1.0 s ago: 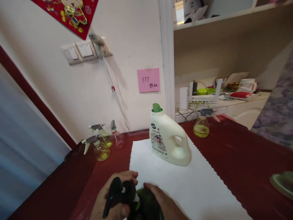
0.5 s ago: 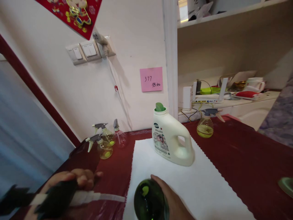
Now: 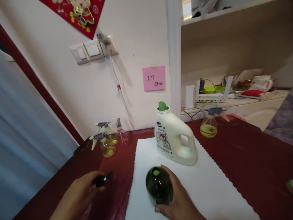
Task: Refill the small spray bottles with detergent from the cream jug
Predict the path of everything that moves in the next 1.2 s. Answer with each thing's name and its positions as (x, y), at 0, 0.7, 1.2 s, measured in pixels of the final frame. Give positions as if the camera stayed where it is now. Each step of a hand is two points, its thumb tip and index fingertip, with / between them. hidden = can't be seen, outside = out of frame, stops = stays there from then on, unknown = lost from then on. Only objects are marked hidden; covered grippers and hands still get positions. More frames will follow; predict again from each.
black pump head with tube: (103, 180) (95, 187) (89, 194)
right hand: (160, 210)/(162, 167) (185, 151)/(195, 136) (175, 130)/(181, 123)

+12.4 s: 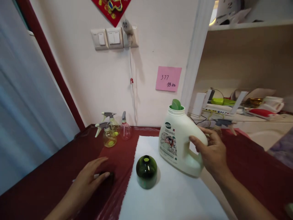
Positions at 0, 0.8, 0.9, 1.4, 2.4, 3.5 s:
black pump head with tube: (104, 177) (105, 145) (113, 136) (145, 130) (147, 159) (146, 160)
left hand: (108, 171)/(109, 159) (107, 150)/(106, 140) (116, 140)/(115, 132) (143, 134)/(140, 129) (148, 162)/(147, 154) (150, 171)/(149, 154)
right hand: (189, 136)/(197, 129) (186, 160)/(189, 151) (161, 173)/(164, 154) (144, 186)/(150, 154) (155, 165)/(153, 144) (147, 163)/(152, 142)

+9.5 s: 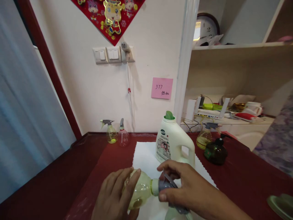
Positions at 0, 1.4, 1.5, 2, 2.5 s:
clear yellow spray bottle: (136, 190) (140, 171) (141, 170) (142, 175) (140, 175)
grey and pale green trigger spray head: (168, 187) (264, 205) (255, 203) (244, 217) hidden
left hand: (130, 194)/(139, 172) (146, 177)/(137, 157) (147, 177)/(137, 157) (145, 179)/(137, 161) (145, 180)/(137, 161)
right hand: (159, 199)/(157, 175) (251, 201)/(241, 185) (249, 200)/(237, 186) (236, 215)/(230, 192) (185, 145)/(187, 135)

